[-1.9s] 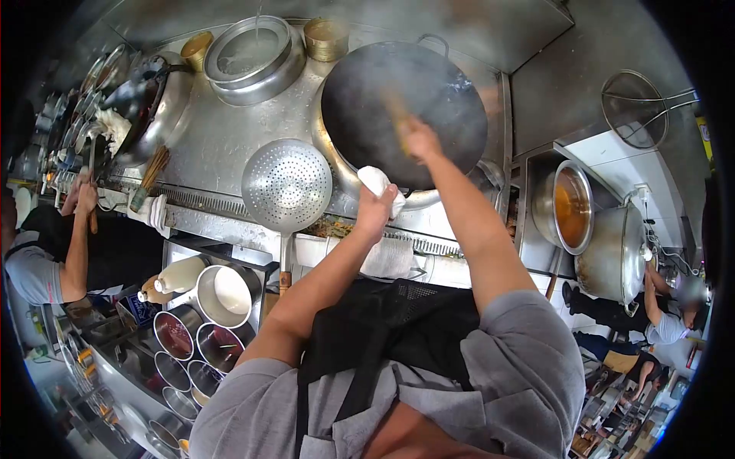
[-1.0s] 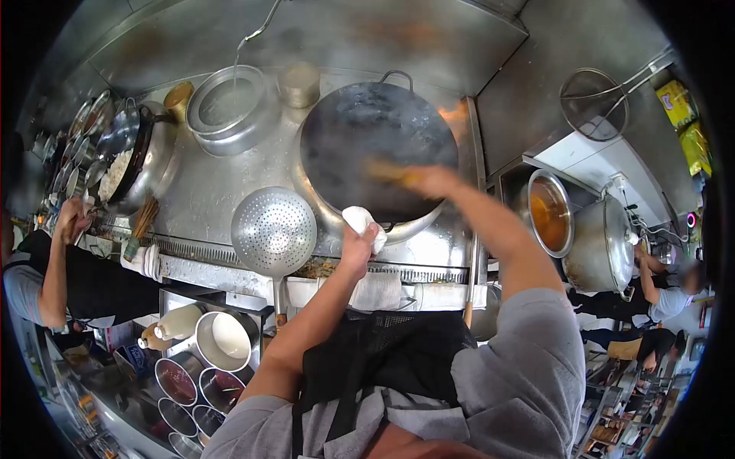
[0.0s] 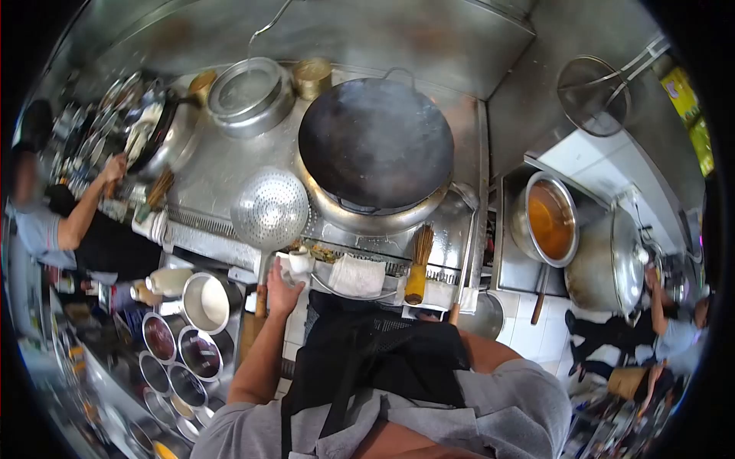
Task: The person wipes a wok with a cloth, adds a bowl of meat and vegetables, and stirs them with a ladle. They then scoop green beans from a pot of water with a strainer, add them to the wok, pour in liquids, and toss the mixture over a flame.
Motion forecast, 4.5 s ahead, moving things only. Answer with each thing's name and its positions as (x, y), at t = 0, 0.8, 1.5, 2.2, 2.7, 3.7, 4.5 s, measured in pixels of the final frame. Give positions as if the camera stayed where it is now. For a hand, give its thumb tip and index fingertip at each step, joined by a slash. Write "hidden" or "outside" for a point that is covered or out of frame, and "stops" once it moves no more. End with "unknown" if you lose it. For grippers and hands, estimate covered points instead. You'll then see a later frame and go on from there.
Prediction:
small steel bowl: hidden hidden hidden outside outside (268, 429) (322, 280)
long steel ladle with wooden handle: (467, 247) (467, 247) hidden hidden hidden (462, 276) (531, 240)
meat and vegetable pieces: hidden hidden hidden outside outside (270, 430) (326, 283)
left hand: (302, 283)/(277, 255) (341, 421)/(330, 414) outside outside outside (268, 450)/(266, 449) (297, 297)/(296, 289)
right hand: (412, 320)/(409, 312) (366, 329)/(365, 327) (347, 404)/(346, 396) (304, 429)/(300, 423) (293, 391)/(287, 385) (438, 338)/(440, 338) (507, 325)/(509, 315)

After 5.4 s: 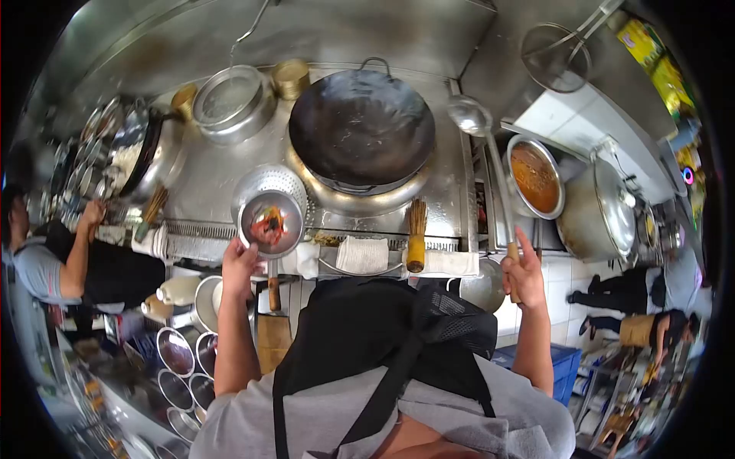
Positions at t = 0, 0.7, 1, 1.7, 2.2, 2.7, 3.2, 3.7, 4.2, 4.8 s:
small steel bowl: (271, 224) (358, 114) (343, 63) (311, 208) (300, 291) (273, 341) (277, 340) (307, 365) (280, 369) (316, 366)
long steel ladle with wooden handle: (497, 181) (454, 173) (451, 161) (424, 153) (410, 182) (483, 193) (547, 230) (414, 195) (396, 188) (407, 193)
meat and vegetable pieces: (269, 226) (367, 129) (388, 131) (384, 139) (369, 164) (380, 175) (380, 175) (367, 183) (353, 181) (354, 194)
left hand: (256, 241)/(253, 240) (342, 132)/(343, 124) (327, 91)/(325, 87) (306, 237)/(303, 245) (300, 303)/(297, 300) (274, 345)/(271, 346) (275, 341)/(267, 329) (296, 330)/(292, 331) (282, 364)/(278, 359) (306, 348)/(302, 344)
right hand: (506, 259)/(516, 226) (492, 250)/(489, 216) (494, 234)/(487, 202) (456, 198)/(446, 169) (435, 226)/(432, 195) (474, 234)/(488, 200) (526, 274)/(546, 250) (459, 238)/(443, 208) (435, 236)/(424, 199) (439, 237)/(435, 198)

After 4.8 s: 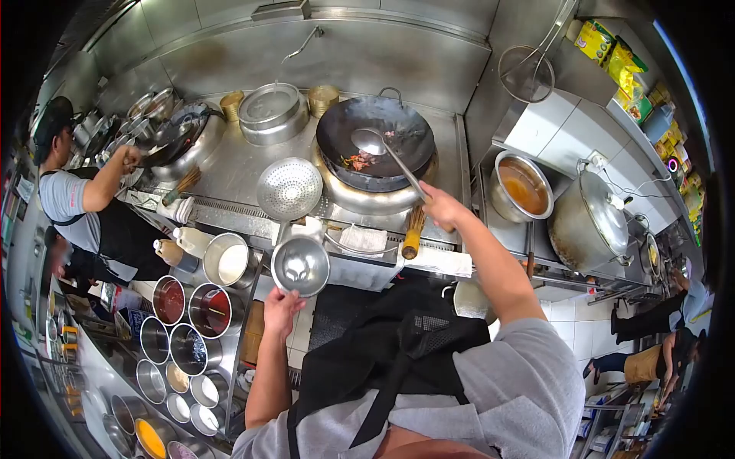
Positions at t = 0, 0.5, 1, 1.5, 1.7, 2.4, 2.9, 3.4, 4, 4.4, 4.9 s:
small steel bowl: (301, 265) (281, 340) (274, 455) outside stops
long steel ladle with wooden handle: (401, 168) (424, 141) (418, 170) (408, 160) (403, 163) (395, 161) (393, 163) (414, 172) (240, 298) (237, 317) (263, 233)
meat and vegetable pieces: (359, 161) (378, 143) (376, 160) (370, 153) (365, 158) (365, 158) (365, 156) stops
left hand: (296, 288)/(293, 284) (265, 367)/(264, 363) outside (291, 437)/(301, 438) (278, 407)/(288, 409) (265, 376)/(274, 380) (275, 377)/(284, 382) (266, 374)/(272, 382) (288, 378)/(293, 378) (308, 407)/(313, 406) (286, 383)/(291, 383)
right hand: (426, 205)/(424, 176) (427, 181)/(431, 156) (464, 208)/(450, 182) (423, 189)/(423, 166) (414, 188)/(416, 173) (407, 183)/(410, 168) (407, 188)/(409, 171) (442, 228)/(440, 196) (301, 316)/(276, 292) (285, 321)/(262, 304) (349, 241)/(323, 238)

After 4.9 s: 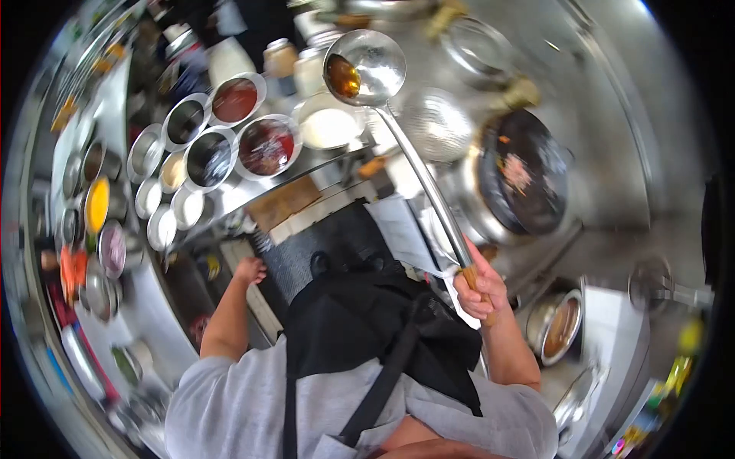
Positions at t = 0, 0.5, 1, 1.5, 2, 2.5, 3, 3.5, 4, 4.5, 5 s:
long steel ladle with wooden handle: (418, 166) (566, 251) (539, 206) (528, 225) (542, 214) (557, 227) (541, 213) (537, 216) (550, 230) (548, 213) (548, 215)
left hand: (261, 259)/(264, 262) (332, 223)/(331, 224) (351, 212)/(349, 213) (520, 205)/(530, 195) (504, 222)/(520, 203) (507, 215)/(522, 196) (514, 336)/(527, 347) (524, 321)/(526, 319) (564, 290)/(543, 301) (396, 215)/(402, 213) (326, 216)/(327, 216)
right hand: (485, 276)/(458, 232) (543, 290)/(552, 273) (523, 248)/(539, 226) (511, 295)/(527, 266) (521, 243)/(542, 228) (531, 263)/(552, 245) (524, 264)/(540, 240) (528, 280)/(541, 251) (527, 284)/(549, 262) (523, 247)/(539, 237) (526, 250)/(541, 237)

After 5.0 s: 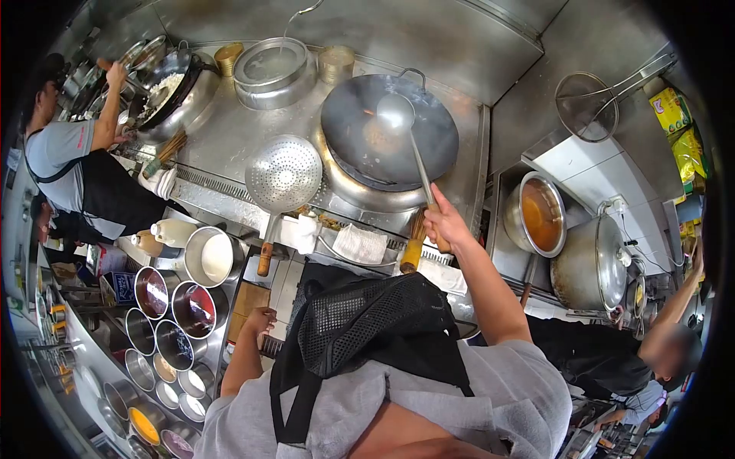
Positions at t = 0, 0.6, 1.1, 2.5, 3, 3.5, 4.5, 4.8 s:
long steel ladle with wooden handle: (419, 163) (426, 180) (418, 190) (423, 160) (426, 168) (439, 152) (414, 171) (451, 156)
meat and vegetable pieces: (382, 137) (384, 142) (395, 140) (389, 137) (390, 138) (397, 138) stops
left hand: (275, 313)/(276, 311) (272, 299)/(273, 299) (272, 300)/(274, 301) (272, 309)/(277, 305) (276, 303)/(283, 297) (272, 303)/(281, 300) (280, 286)/(288, 282) (281, 313)/(288, 311)
right hand: (425, 214)/(434, 184) (443, 224)/(444, 198) (443, 229)/(440, 204) (431, 202)/(437, 175) (438, 221)/(442, 191) (434, 191)/(447, 164) (456, 226)/(444, 195) (469, 217)/(469, 186)

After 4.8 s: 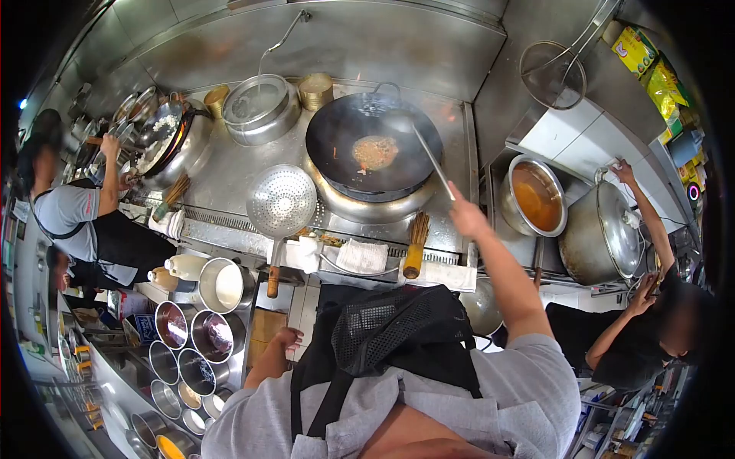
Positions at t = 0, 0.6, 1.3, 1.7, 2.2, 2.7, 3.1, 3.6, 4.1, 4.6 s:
long steel ladle with wooden handle: (428, 155) (412, 180) (392, 176) (385, 177) (387, 172) (410, 172) (415, 167) (401, 164) (393, 163) (392, 162)
meat and vegetable pieces: (374, 151) (367, 165) (352, 155) (346, 152) (345, 150) (360, 152) (370, 155) (368, 158) stops
left hand: (296, 333)/(304, 330) (290, 318)/(299, 312) (288, 312)/(296, 306) (288, 323)/(296, 326) (290, 313)/(301, 312) (290, 326)/(298, 322) (310, 316)/(318, 310) (286, 327)/(296, 321) (284, 317)/(294, 315) (282, 331)/(291, 324)
right hand: (458, 210)/(452, 180) (455, 238)/(446, 204) (407, 220)/(414, 194) (395, 219)/(406, 196) (395, 223)/(406, 197) (424, 211)/(431, 187) (430, 209)/(431, 184) (414, 203)/(418, 180) (403, 197)/(409, 174) (401, 200)/(407, 177)

